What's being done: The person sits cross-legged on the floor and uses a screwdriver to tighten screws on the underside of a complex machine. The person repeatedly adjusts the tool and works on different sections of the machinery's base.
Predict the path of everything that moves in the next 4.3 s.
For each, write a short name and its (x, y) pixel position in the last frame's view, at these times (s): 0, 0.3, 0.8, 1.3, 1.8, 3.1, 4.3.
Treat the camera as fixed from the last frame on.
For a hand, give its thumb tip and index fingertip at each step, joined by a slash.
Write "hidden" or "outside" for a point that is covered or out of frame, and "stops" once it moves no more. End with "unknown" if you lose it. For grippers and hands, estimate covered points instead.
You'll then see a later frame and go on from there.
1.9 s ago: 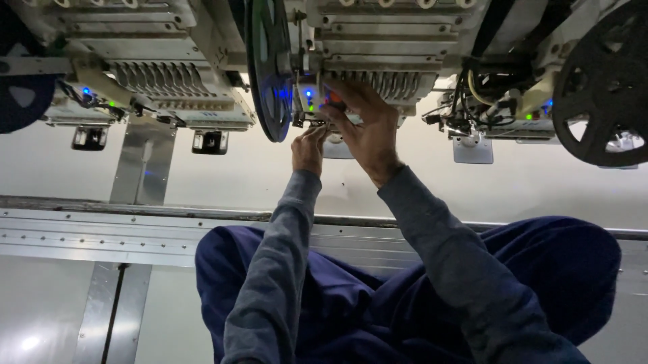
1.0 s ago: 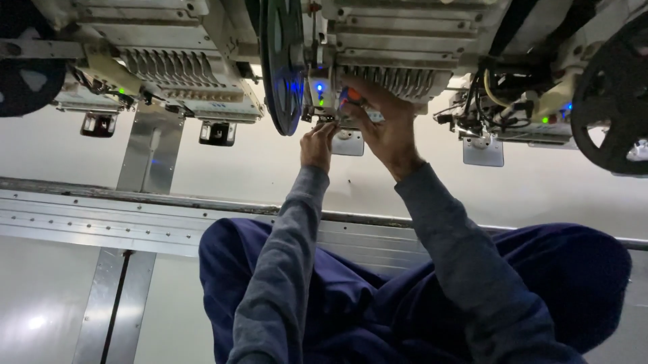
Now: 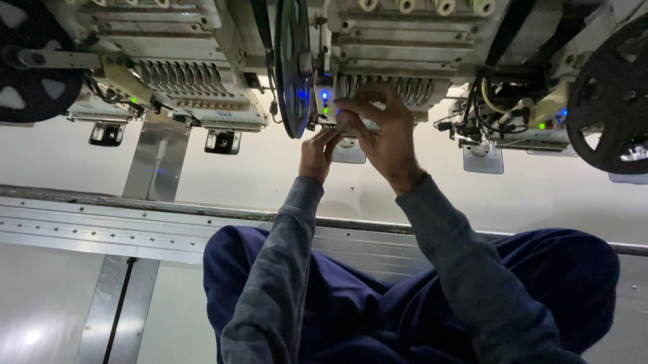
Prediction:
orange and grey screwdriver: (345, 117) (343, 121) (348, 120) (351, 127) (349, 124) (343, 120) (343, 131)
right hand: (343, 113)/(339, 102) (355, 114)/(328, 98) (339, 147)/(344, 131) (343, 136)/(348, 124) (331, 136)/(345, 127) (341, 133)/(340, 125) (332, 142)/(339, 132)

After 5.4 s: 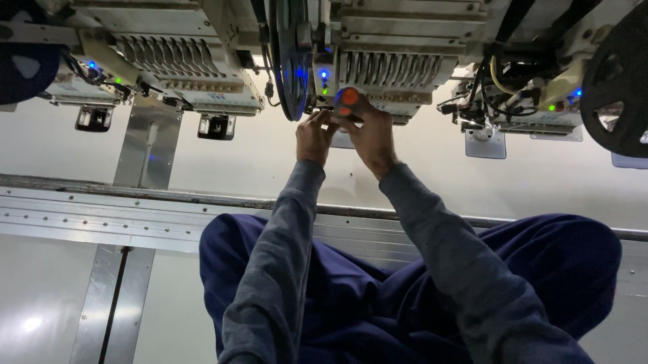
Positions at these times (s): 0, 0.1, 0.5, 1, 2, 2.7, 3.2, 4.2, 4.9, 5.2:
orange and grey screwdriver: (345, 102) (346, 101) (360, 93) (376, 108) (415, 162) (428, 182) stops
left hand: (341, 122)/(334, 119) (343, 124)/(335, 121) (329, 145)/(330, 129) (344, 163)/(345, 157) (336, 165)/(346, 153) (337, 168)/(346, 154) (330, 166)/(341, 156) (353, 184)/(354, 173) (348, 211)/(348, 207) (343, 212)/(346, 208)
right hand: (331, 118)/(341, 103) (335, 114)/(340, 102) (347, 111)/(351, 93) (363, 125)/(369, 111) (410, 163)/(400, 158) (362, 172)/(351, 156) (353, 157)/(355, 132) (360, 159)/(359, 137) (364, 167)/(365, 152) (366, 168)/(366, 155)

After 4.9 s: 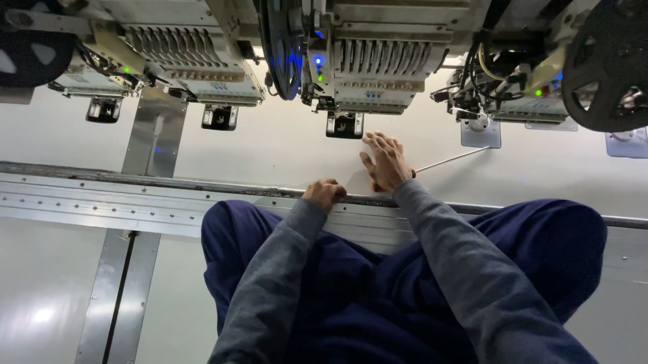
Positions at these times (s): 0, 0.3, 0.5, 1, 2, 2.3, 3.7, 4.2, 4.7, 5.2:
orange and grey screwdriver: (423, 169) (423, 169) (423, 169) (423, 169) (437, 174) (465, 170) (455, 167) (456, 172) (330, 171) (330, 171)
left hand: (345, 198)/(346, 195) (341, 200)/(344, 196) (338, 198)/(342, 191) (325, 189)/(333, 181) (367, 181)/(369, 172) (406, 180)/(406, 169) (434, 165)/(429, 164) (443, 166)/(429, 162) (475, 160)/(439, 161) (404, 181)/(387, 181)
right hand: (360, 154)/(362, 139) (362, 155)/(363, 142) (362, 155)/(363, 142) (371, 145)/(366, 142) (392, 193)/(385, 181) (413, 185)/(414, 173) (465, 201)/(468, 155) (479, 195)/(481, 160) (466, 193)/(461, 163) (426, 220)/(428, 204)

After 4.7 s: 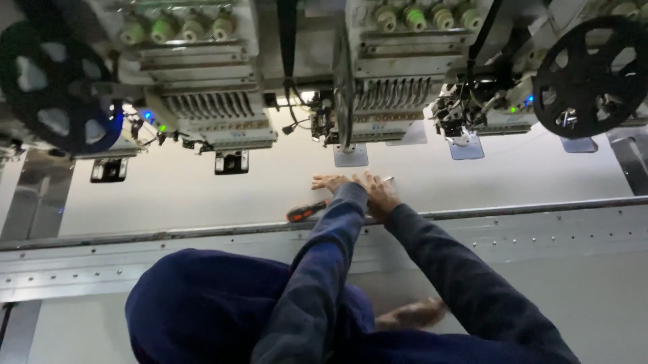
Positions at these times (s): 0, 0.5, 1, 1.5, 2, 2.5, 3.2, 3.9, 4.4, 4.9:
orange and grey screwdriver: (322, 206) (322, 206) (322, 206) (322, 206) (322, 206) (322, 206) (259, 193) (287, 112) (272, 115) (264, 116)
left hand: (358, 174)/(334, 179) (310, 200)/(297, 202) (281, 176)/(249, 177) (279, 173)/(261, 172) (269, 178)/(261, 177) (247, 189)/(250, 179) (230, 205)/(228, 197) (288, 136)/(287, 127) (284, 136)/(285, 133) (276, 132)/(280, 129)
right hand: (364, 204)/(356, 179) (323, 230)/(325, 216) (288, 202)/(284, 188) (283, 197)/(274, 178) (281, 208)/(279, 181) (298, 183)/(289, 176) (251, 199)/(242, 193) (277, 124)/(282, 104) (255, 130)/(262, 89) (254, 126)/(254, 100)

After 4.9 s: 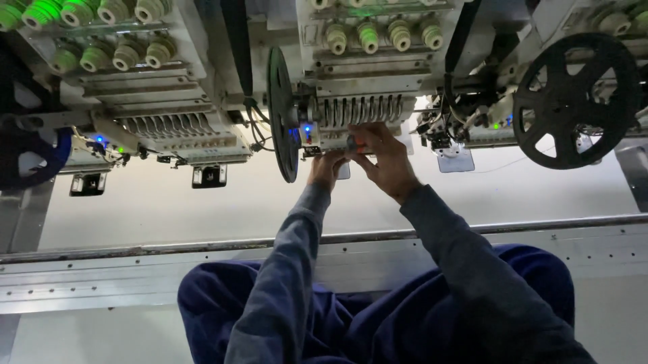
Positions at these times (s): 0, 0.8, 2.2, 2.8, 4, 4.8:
right hand: (344, 155)/(348, 128) (340, 154)/(342, 134) (338, 149)/(339, 127) (350, 111)/(332, 132) (348, 145)/(353, 128) (340, 164)/(359, 130)

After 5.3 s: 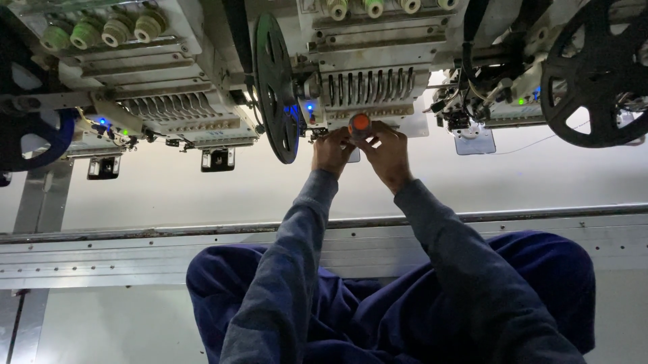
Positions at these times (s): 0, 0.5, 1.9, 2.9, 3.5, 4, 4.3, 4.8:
orange and grey screwdriver: (358, 127) (356, 126) (360, 129) (366, 122) (365, 127) (372, 111) (368, 116) (372, 120)
left hand: (358, 140)/(352, 135) (358, 139)/(353, 137) (359, 139)/(354, 136) (362, 136)/(359, 132) (358, 139)/(356, 134) (352, 165)/(353, 156) (343, 176)/(343, 170) (324, 168)/(327, 171)
right hand: (350, 136)/(357, 130) (353, 138)/(357, 133) (351, 136)/(358, 124) (354, 132)/(358, 120) (353, 134)/(366, 119) (356, 131)/(371, 115) (352, 135)/(366, 120) (354, 133)/(365, 121)

